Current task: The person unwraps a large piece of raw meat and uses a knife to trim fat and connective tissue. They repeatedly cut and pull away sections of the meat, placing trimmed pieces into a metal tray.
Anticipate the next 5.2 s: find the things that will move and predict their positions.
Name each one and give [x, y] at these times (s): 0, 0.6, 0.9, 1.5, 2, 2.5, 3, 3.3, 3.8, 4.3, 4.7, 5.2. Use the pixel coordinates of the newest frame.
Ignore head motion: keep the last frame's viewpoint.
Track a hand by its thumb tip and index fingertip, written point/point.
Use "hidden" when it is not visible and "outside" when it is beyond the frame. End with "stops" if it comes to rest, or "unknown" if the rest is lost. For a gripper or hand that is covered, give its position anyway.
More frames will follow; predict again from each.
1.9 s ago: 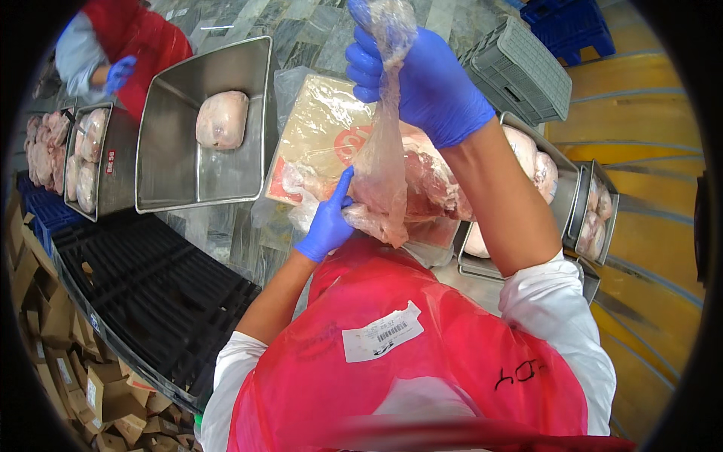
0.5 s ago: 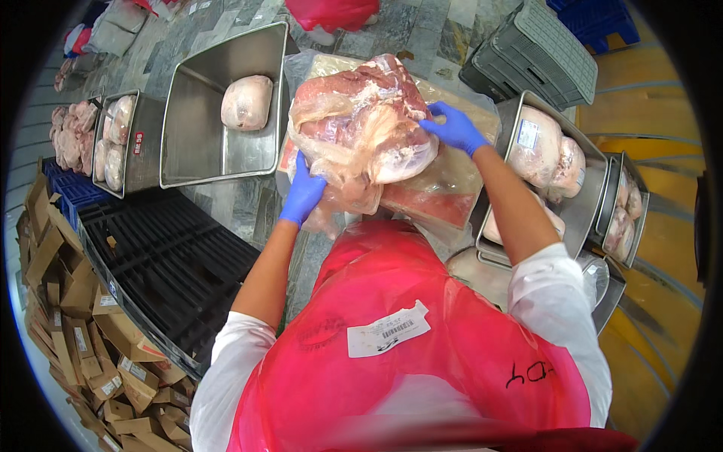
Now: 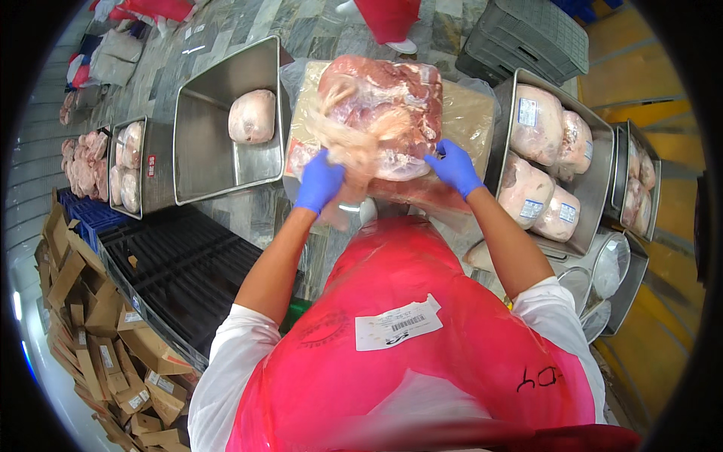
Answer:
large piece of raw meat: [381, 115] [395, 113] [401, 122] [411, 115] [402, 103] [403, 122] [397, 124] [393, 129] [398, 138] [402, 128] [403, 135] [408, 130]
clear plastic wrap: [345, 145] [406, 160] [366, 174] [359, 177] [366, 158] [383, 160] [382, 160] [385, 169] [404, 164] [401, 160] [407, 164] [414, 163]
left hand: [340, 167]/[324, 147] [402, 134]/[404, 117] [325, 139]/[319, 131] [389, 122]/[376, 73] [360, 81]/[344, 66] [398, 94]/[385, 69] [365, 87]/[372, 86] [363, 114]/[369, 115] [414, 112]/[417, 95] [410, 97]/[400, 74] [405, 94]/[404, 85] [406, 98]/[398, 89]
right hand: [426, 160]/[437, 150] [419, 202]/[432, 170] [418, 204]/[420, 200] [398, 178]/[385, 179] [437, 160]/[431, 154] [418, 169]/[432, 150] [409, 165]/[422, 145] [417, 124]/[431, 103] [437, 95]/[435, 99] [430, 96]/[426, 102] [428, 92]/[432, 90] [441, 98]/[440, 95]

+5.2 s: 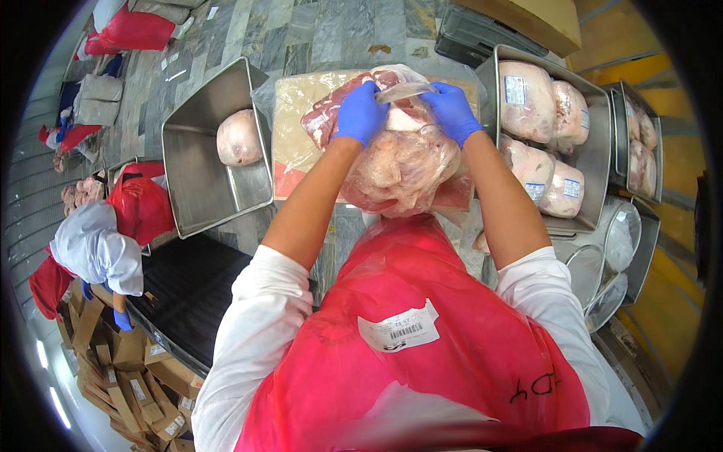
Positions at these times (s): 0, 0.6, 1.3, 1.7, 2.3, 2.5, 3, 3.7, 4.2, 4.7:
large piece of raw meat: [387, 133] [380, 135] [387, 139] [382, 138] [367, 149] [384, 150] [384, 137] [377, 145] [377, 145] [397, 138]
clear plastic wrap: [400, 167] [384, 170] [389, 174] [371, 166] [378, 172] [395, 169] [399, 147] [384, 171] [384, 171] [403, 168]
black-handled knife: hidden hidden hidden hidden hidden [223, 387] [223, 387] [253, 385] [404, 196] [449, 183]
left hand: [380, 101]/[371, 92] [325, 120]/[320, 102] [342, 119]/[346, 106] [328, 134]/[321, 116] [304, 182]/[298, 172] [302, 275]/[294, 268] [252, 384]/[252, 388] [269, 390]/[272, 386] [408, 242]/[395, 223] [352, 121]/[350, 104]
right hand: [417, 94]/[416, 90] [407, 115]/[419, 89] [383, 134]/[395, 111] [376, 147]/[390, 116] [398, 155]/[393, 120] [367, 157]/[353, 124] [377, 133]/[366, 107] [376, 225]/[378, 209] [389, 224]/[393, 210] [482, 216]/[491, 208]

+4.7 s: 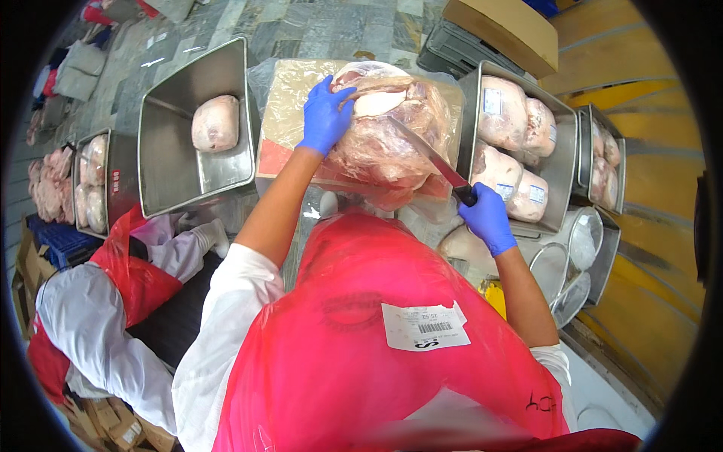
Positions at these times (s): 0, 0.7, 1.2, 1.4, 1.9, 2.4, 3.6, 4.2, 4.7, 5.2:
black-handled knife: [438, 165] [427, 134] [422, 95] [428, 130] [418, 164] [437, 114] [424, 162] [410, 162] [405, 161] [453, 136]
left hand: [349, 104]/[350, 89] [363, 107]/[342, 86] [360, 105]/[348, 86] [356, 106]/[347, 88] [345, 101]/[336, 85] [352, 102]/[344, 86] [345, 98]/[338, 84] [349, 103]/[339, 91] [351, 102]/[341, 78] [369, 113]/[359, 86]
right hand: [463, 201]/[471, 194] [470, 167]/[483, 151] [467, 110]/[481, 105] [469, 168]/[480, 154] [435, 213]/[451, 195] [473, 135]/[484, 135] [441, 205]/[458, 190] [424, 201]/[439, 196] [418, 203]/[433, 199] [473, 177]/[486, 169]

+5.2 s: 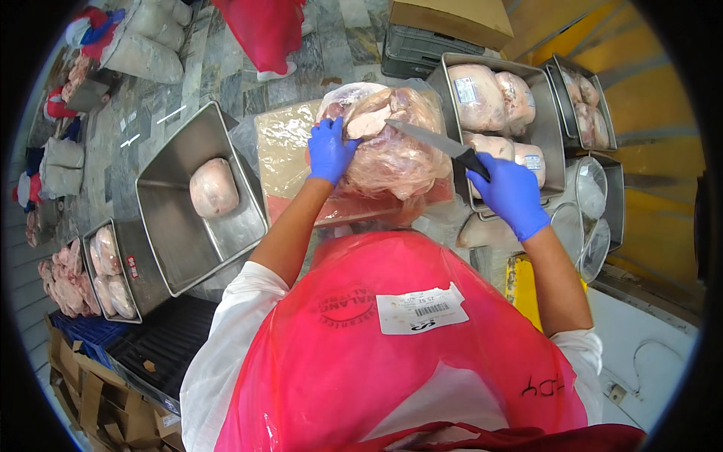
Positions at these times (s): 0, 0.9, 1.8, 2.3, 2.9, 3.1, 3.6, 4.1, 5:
large piece of raw meat: [382, 138] [377, 139] [379, 141] [380, 136] [379, 139] [376, 139] [381, 137] [376, 142] [362, 140]
clear plastic wrap: [395, 165] [395, 163] [397, 166] [396, 162] [389, 168] [388, 168] [395, 162] [393, 167] [376, 167]
black-handled knife: [444, 145] [447, 106] [439, 103] [448, 138] [431, 159] [461, 163] [445, 114] [426, 99] [421, 147]
left hand: [358, 141]/[340, 119] [356, 139]/[339, 115] [357, 140]/[343, 116] [351, 141]/[345, 117] [347, 140]/[336, 112] [345, 138]/[333, 111] [349, 136]/[339, 110] [352, 141]/[343, 115] [332, 139]/[324, 110]
right hand: [473, 174]/[482, 161] [481, 111]/[490, 100] [474, 108]/[483, 97] [474, 158]/[484, 151] [456, 194]/[467, 188] [490, 192]/[496, 178] [481, 126]/[484, 115] [458, 106]/[465, 93] [443, 174]/[448, 163]

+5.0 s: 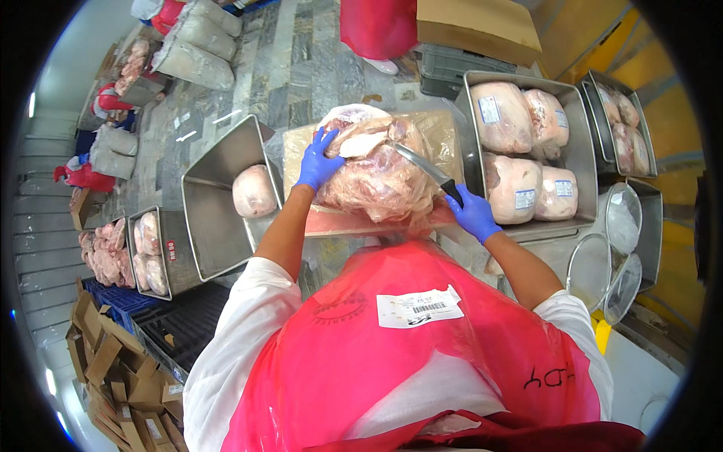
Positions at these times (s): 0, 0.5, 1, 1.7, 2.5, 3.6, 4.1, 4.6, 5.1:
large piece of raw meat: [373, 160] [374, 174] [382, 174] [385, 176] [368, 174] [372, 172] [374, 171] [373, 169] [373, 178]
clear plastic wrap: [384, 188] [385, 197] [392, 196] [393, 197] [386, 190] [386, 191] [387, 191] [378, 192] [378, 202]
black-handled knife: [429, 171] [418, 153] [425, 153] [441, 169] [462, 170] hidden hidden hidden hidden
left hand: [344, 157]/[338, 130] [341, 171]/[327, 153] [359, 164]/[349, 152] [362, 166]/[354, 165] [345, 171]/[330, 164] [352, 163]/[349, 159] [356, 165]/[355, 167] [372, 147]/[379, 149] [350, 175]/[355, 171]
right hand: [449, 200]/[457, 189] [442, 169]/[451, 157] [456, 165]/[466, 153] [463, 187]/[468, 173] [464, 191]/[469, 182] [363, 165]/[354, 148] [366, 157]/[367, 145] [361, 165]/[371, 144] [360, 165]/[373, 148]

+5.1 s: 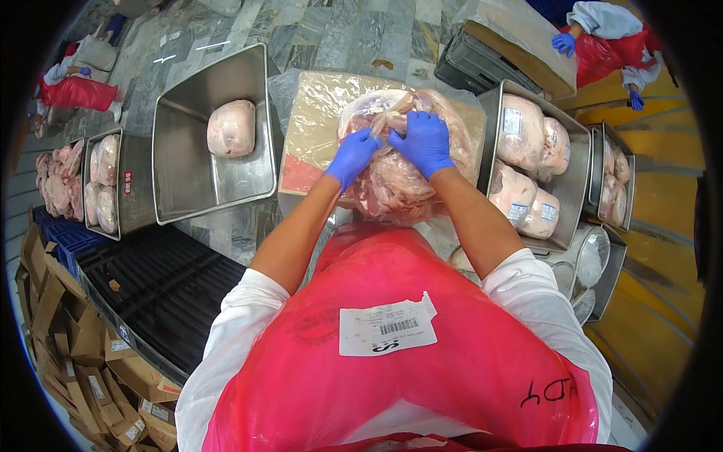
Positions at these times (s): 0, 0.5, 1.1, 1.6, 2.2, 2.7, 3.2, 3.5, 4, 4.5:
clear plastic wrap: [401, 179] [402, 176] [405, 177] [402, 177] [407, 176] [405, 168] [409, 153] [407, 160] [417, 141] [425, 140]
black-handled knife: hidden hidden hidden hidden hidden [453, 191] [449, 190] [457, 196] [496, 186] [517, 174]
left hand: [379, 142]/[383, 138] [380, 121]/[366, 116] [386, 102]/[388, 106] [367, 97]/[370, 100] [391, 139]/[357, 114] [399, 100]/[396, 89] [406, 89]/[404, 87] [378, 142]/[385, 139] [428, 77]/[428, 70] [434, 122]/[420, 93]
right hand: [394, 135]/[412, 122] [396, 142]/[406, 130] [396, 147]/[407, 133] [399, 141]/[411, 130] [440, 173]/[444, 153] [450, 204]/[460, 198] [446, 204]/[457, 191] [458, 219]/[467, 214] [491, 222]/[495, 226] [517, 214]/[524, 200]

